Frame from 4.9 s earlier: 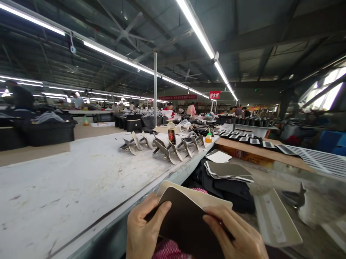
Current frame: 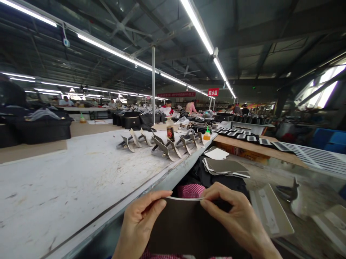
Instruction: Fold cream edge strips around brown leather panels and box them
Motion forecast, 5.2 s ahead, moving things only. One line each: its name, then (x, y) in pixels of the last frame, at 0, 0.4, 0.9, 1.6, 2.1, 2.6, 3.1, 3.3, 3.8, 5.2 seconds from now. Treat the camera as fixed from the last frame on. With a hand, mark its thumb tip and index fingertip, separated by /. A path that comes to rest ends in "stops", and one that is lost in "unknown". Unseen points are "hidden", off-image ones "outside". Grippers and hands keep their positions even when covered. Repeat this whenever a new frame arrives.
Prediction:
brown leather panel with white back: (183, 227) (188, 227) (191, 224) (183, 219) (184, 209) (183, 232) (196, 228) (196, 227) (200, 231) (204, 229)
curved cream flap piece: (185, 199) (187, 201) (188, 200) (186, 198) (181, 186) (186, 195) (206, 191) (207, 190) (204, 194) (217, 193)
left hand: (163, 199)/(168, 194) (173, 198)/(183, 198) (180, 201)/(189, 209) (173, 198)/(184, 202) (164, 198)/(171, 198) (162, 199)/(171, 198) (171, 214)/(181, 211) (171, 214)/(184, 210) (172, 228)/(185, 223) (177, 208)/(180, 211)
right hand: (203, 197)/(205, 210) (202, 199)/(202, 212) (191, 201)/(189, 207) (196, 210)/(189, 200) (201, 193)/(206, 175) (200, 221)/(198, 225) (220, 197)/(218, 196) (221, 195)/(219, 195) (216, 198)/(216, 200) (222, 205)/(225, 216)

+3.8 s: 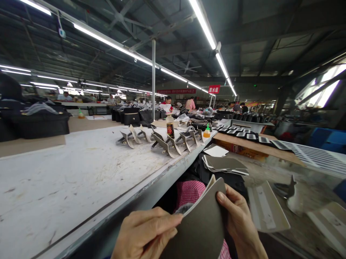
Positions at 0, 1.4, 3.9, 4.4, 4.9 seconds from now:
brown leather panel with white back: (201, 227) (204, 225) (212, 238) (217, 244) (213, 240)
curved cream flap piece: (205, 191) (218, 190) (204, 217) (210, 225) (207, 220)
left hand: (173, 224)/(186, 220) (177, 204)/(181, 207) unknown
right hand: (217, 195)/(216, 197) (224, 202)/(226, 213) (216, 215)/(232, 222) (214, 218)/(219, 229) (217, 210)/(210, 218)

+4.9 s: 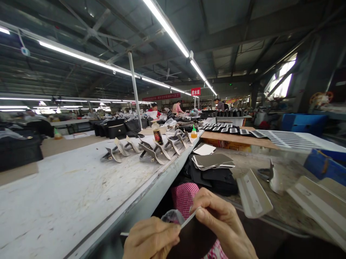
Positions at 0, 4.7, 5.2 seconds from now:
curved cream flap piece: (112, 154) hidden (149, 127)

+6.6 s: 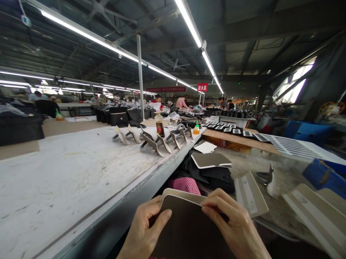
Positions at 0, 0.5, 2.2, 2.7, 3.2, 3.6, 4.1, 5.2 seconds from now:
brown leather panel with white back: (187, 227) (188, 229) (178, 221) (178, 220) (177, 222) (183, 228) stops
curved cream flap piece: (185, 195) (182, 201) (182, 199) (181, 197) (181, 196) (183, 200) (180, 202) (182, 204)
left hand: (171, 207)/(174, 225) (170, 214)/(179, 228) (165, 196)/(168, 211) (163, 192)/(161, 210) (164, 191)/(151, 199) (167, 191)/(173, 198) (166, 197)/(170, 205) (165, 194)/(173, 209)

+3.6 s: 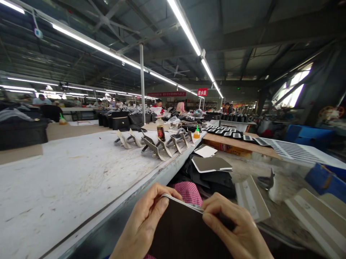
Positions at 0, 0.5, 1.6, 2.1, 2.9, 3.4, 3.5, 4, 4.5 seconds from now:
brown leather panel with white back: (184, 230) (181, 234) (181, 231) (180, 236) (183, 234) (184, 236) (184, 237) (184, 236) (193, 238)
curved cream flap piece: (184, 203) (181, 205) (183, 206) (180, 209) (183, 205) (185, 208) (184, 209) (186, 210) (188, 211)
left hand: (168, 193)/(175, 201) (167, 199)/(172, 207) (167, 197)/(174, 211) (163, 200)/(171, 216) (175, 206)/(179, 196) (172, 198)/(170, 219) (173, 195)/(165, 217) (178, 207)/(183, 209) (182, 214)/(191, 211)
right hand: (203, 210)/(210, 227) (200, 208)/(205, 222) (200, 210)/(205, 224) (196, 209)/(200, 221) (198, 208)/(204, 221) (196, 209)/(202, 222) (195, 209)/(201, 223) (195, 211)/(199, 223) (191, 211)/(194, 221)

